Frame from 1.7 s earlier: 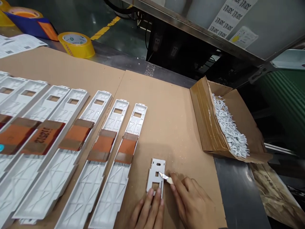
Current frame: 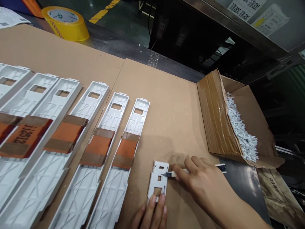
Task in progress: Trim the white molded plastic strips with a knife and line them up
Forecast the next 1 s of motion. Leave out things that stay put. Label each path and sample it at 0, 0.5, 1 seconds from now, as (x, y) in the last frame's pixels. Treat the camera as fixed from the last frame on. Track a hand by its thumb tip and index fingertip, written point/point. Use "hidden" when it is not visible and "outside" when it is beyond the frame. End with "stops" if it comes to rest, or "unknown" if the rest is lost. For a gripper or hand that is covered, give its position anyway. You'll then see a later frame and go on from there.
utility knife: (191, 172) (186, 157) (202, 178)
right hand: (182, 168)/(177, 167) (177, 162)/(175, 165) (195, 179)/(186, 167)

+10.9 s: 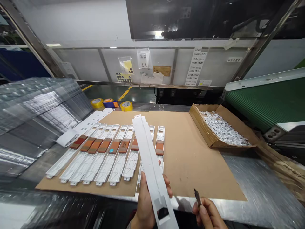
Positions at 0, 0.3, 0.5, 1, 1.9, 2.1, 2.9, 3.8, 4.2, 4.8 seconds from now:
utility knife: hidden hidden outside outside outside outside outside (183, 228) (195, 212) (189, 206)
long white molded strip with one square window: (152, 170) (143, 166) (144, 168) (145, 169) (144, 169) (144, 169) (145, 169) (144, 158) (136, 162) (137, 161)
left hand: (145, 169)/(163, 174) (139, 161)/(149, 153) (140, 160)/(147, 154) (141, 162)/(147, 154) (140, 162)/(146, 154) (140, 163)/(146, 154) (140, 162)/(147, 154) (142, 161)/(152, 153) (153, 168)/(146, 159) (157, 169)/(147, 163)

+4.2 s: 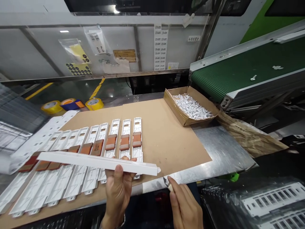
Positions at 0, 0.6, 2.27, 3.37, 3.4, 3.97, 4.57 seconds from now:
utility knife: (170, 186) (165, 183) (193, 176) (158, 193) (158, 193) (158, 193) (158, 203)
long white molded strip with one square window: (99, 163) (99, 162) (132, 189) (127, 151) (127, 151) (129, 151) (129, 149)
left hand: (120, 163)/(116, 155) (122, 163)/(117, 159) (106, 166)/(117, 179) (134, 155)/(133, 156) (134, 155)/(133, 155) (135, 154)/(134, 154) (137, 153)/(134, 149)
right hand: (173, 195)/(169, 177) (168, 190)/(165, 175) (178, 177)/(179, 176) (159, 195)/(162, 209) (159, 195)/(162, 209) (158, 194)/(162, 209) (160, 201)/(159, 217)

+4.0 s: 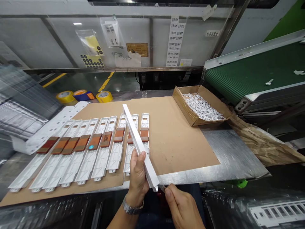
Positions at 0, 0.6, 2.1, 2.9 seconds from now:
utility knife: (165, 190) (165, 199) (172, 180) (174, 179)
long white molded strip with one square window: (139, 146) (139, 143) (117, 144) (119, 145)
left hand: (146, 149)/(144, 148) (147, 148)/(143, 144) (153, 155)/(126, 145) (150, 155)/(125, 146)
right hand: (166, 190)/(169, 205) (168, 197)/(166, 213) (174, 187)/(171, 174) (176, 185)/(174, 173)

